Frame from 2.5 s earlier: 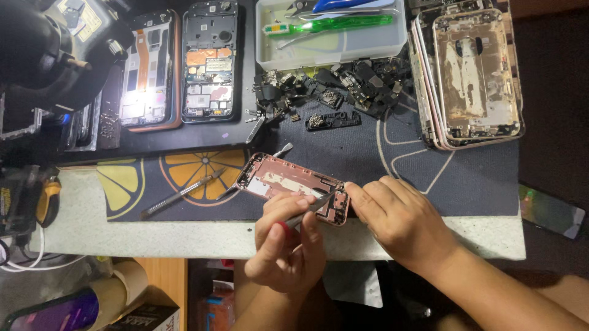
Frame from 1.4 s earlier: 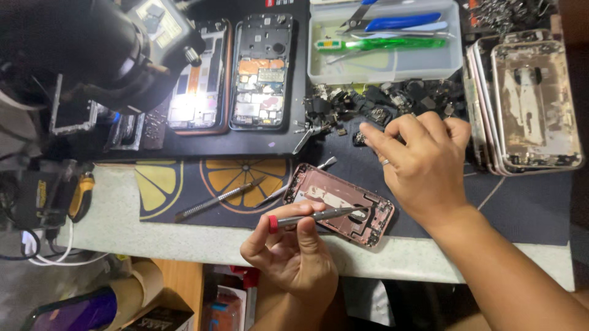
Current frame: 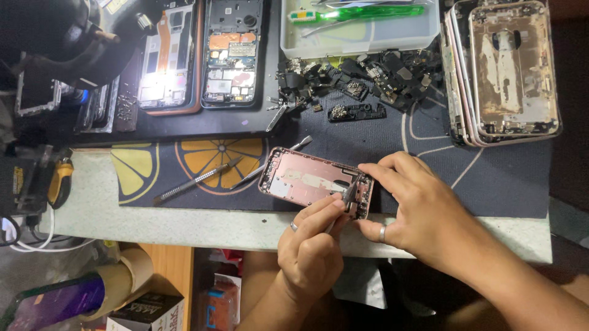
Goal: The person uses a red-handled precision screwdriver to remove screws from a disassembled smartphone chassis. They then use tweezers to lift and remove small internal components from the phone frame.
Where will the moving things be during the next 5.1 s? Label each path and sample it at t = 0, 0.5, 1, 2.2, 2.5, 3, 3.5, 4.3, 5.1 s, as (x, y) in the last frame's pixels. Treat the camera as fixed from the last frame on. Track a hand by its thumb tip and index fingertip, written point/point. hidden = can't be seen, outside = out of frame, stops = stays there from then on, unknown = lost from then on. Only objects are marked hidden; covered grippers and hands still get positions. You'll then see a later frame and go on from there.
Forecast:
red-capped precision screwdriver: (345, 200) (337, 201) (331, 201) (323, 199) (322, 200) (307, 207) (309, 202) (316, 200) (320, 204)
left hand: (338, 212)/(323, 238) (338, 210)/(319, 232) (333, 209)/(314, 230) (324, 208)/(306, 230) (325, 208)/(307, 230) (307, 216)/(275, 236) (311, 213)/(281, 226) (318, 207)/(293, 220) (320, 211)/(296, 224)
right hand: (362, 227)/(364, 169) (360, 228)/(362, 168) (361, 186)/(361, 169) (371, 183)/(362, 164) (365, 188)/(359, 165) (355, 226)/(357, 166) (351, 229)/(353, 165) (354, 230)/(353, 165) (353, 229)/(358, 171)

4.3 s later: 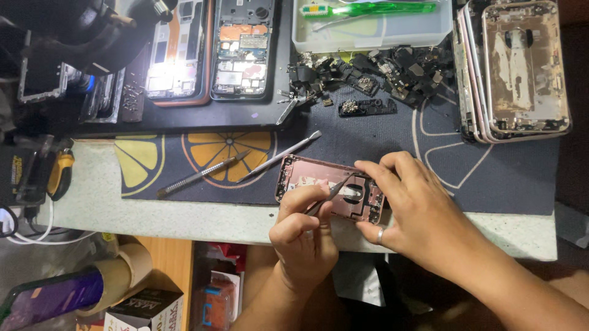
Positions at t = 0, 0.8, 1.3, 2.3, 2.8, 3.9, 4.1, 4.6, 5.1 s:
right hand: (362, 228)/(364, 163) (362, 227)/(370, 168) (363, 224)/(368, 177) (366, 232)/(372, 168) (371, 210)/(374, 176) (369, 190)/(367, 177) (362, 185)/(365, 175) (365, 187)/(362, 176) (359, 181)/(371, 177)

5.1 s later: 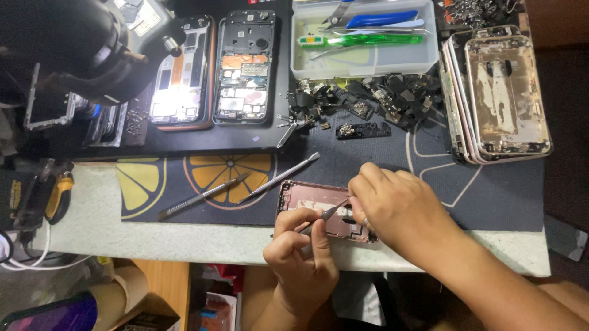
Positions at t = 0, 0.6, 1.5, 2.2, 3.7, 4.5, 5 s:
right hand: (354, 201)/(365, 197) (368, 201)/(373, 193) (369, 205)/(370, 196) (369, 208)/(362, 185) (363, 222)/(369, 195) (368, 231)/(357, 197) (364, 227)/(356, 204)

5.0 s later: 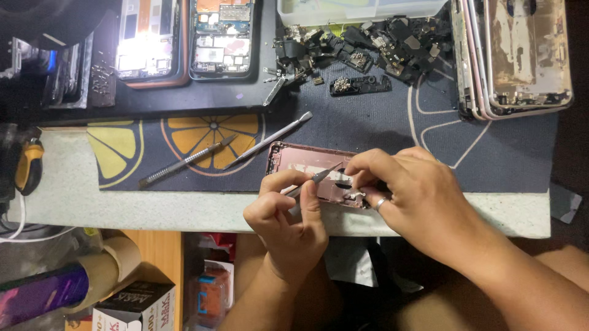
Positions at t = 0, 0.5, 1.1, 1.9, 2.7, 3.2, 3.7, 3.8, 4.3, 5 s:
pink phone chassis: (319, 175) (319, 175) (319, 175) (319, 171) (302, 167) (298, 168) (300, 167) stops
red-capped precision screwdriver: (311, 181) (309, 179) (309, 179) (292, 180) (319, 191) (316, 198) (324, 202) (320, 209) (319, 195) (315, 190)
thin black flex cable: (354, 191) (355, 185) (354, 180) (336, 157) stops
left hand: (314, 186)/(285, 198) (311, 185)/(285, 198) (311, 186)/(285, 197) (293, 179)/(256, 170) (326, 195)/(297, 203) (326, 194)/(300, 209) (340, 196)/(318, 211) (335, 196)/(317, 217) (330, 189)/(308, 203) (324, 186)/(300, 199)
right hand: (363, 193)/(355, 169) (363, 187)/(367, 160) (355, 189)/(364, 158) (369, 204)/(373, 164) (350, 195)/(346, 148) (350, 193)/(346, 150) (351, 193)/(346, 149) (349, 192)/(346, 149) (349, 193)/(346, 167) (352, 173)/(353, 168)

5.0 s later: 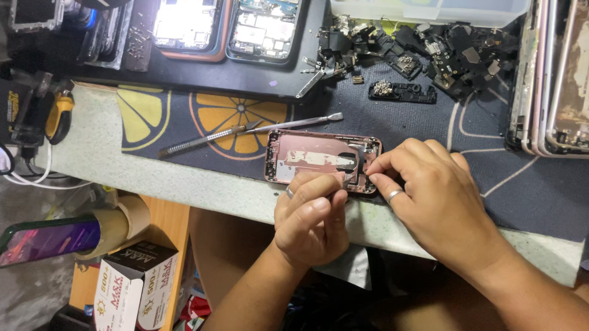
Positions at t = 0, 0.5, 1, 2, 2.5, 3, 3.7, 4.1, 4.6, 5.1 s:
pink phone chassis: (323, 162) (323, 162) (321, 162) (320, 162) (319, 162) (326, 159) (374, 183) (369, 142) (369, 147) (366, 134)
red-capped precision screwdriver: (332, 194) (333, 193) (306, 187) (285, 169) (280, 174) (257, 181) (330, 277) (280, 168) (296, 201) (223, 171)
thin black flex cable: (361, 160) (358, 161) (359, 160) (359, 167) (318, 133) stops
left hand: (342, 190)/(316, 201) (339, 188)/(313, 198) (316, 183)/(282, 184) (289, 165)/(252, 146) (287, 168)/(248, 153) (253, 177)/(210, 146) (351, 230)/(353, 221) (310, 155)/(312, 139) (318, 174)/(315, 162) (224, 173)/(261, 151)
right hand: (374, 179)/(375, 174) (377, 176)/(378, 172) (374, 183)/(374, 174) (358, 185)/(365, 181) (371, 169)/(393, 164) (357, 197)/(362, 141) (388, 269)/(462, 165) (430, 168)/(417, 149) (399, 172)/(393, 147) (382, 161)/(359, 117)

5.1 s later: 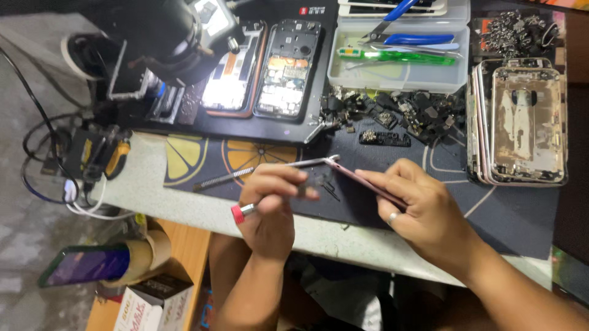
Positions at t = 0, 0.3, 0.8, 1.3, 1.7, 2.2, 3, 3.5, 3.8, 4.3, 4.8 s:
pink phone chassis: (365, 184) (374, 194) (375, 196) (375, 198) (374, 199) (369, 193) stops
red-capped precision screwdriver: (263, 205) (288, 163) (320, 210) (321, 211) (321, 210) (316, 207) (308, 205) stops
left hand: (266, 206)/(289, 193) (306, 167)/(250, 136) (338, 206)/(294, 211) (341, 204)/(300, 215) (341, 202)/(300, 211) (337, 202)/(294, 203) (339, 201)/(283, 204) (345, 200)/(293, 205) (340, 198)/(282, 199) (339, 199)/(286, 199) (339, 200)/(285, 204)
right hand: (379, 205)/(360, 172) (376, 205)/(368, 182) (381, 214)/(367, 192) (381, 218)/(365, 196) (380, 217)/(366, 195) (377, 219)/(363, 197) (376, 220)/(359, 193) stops

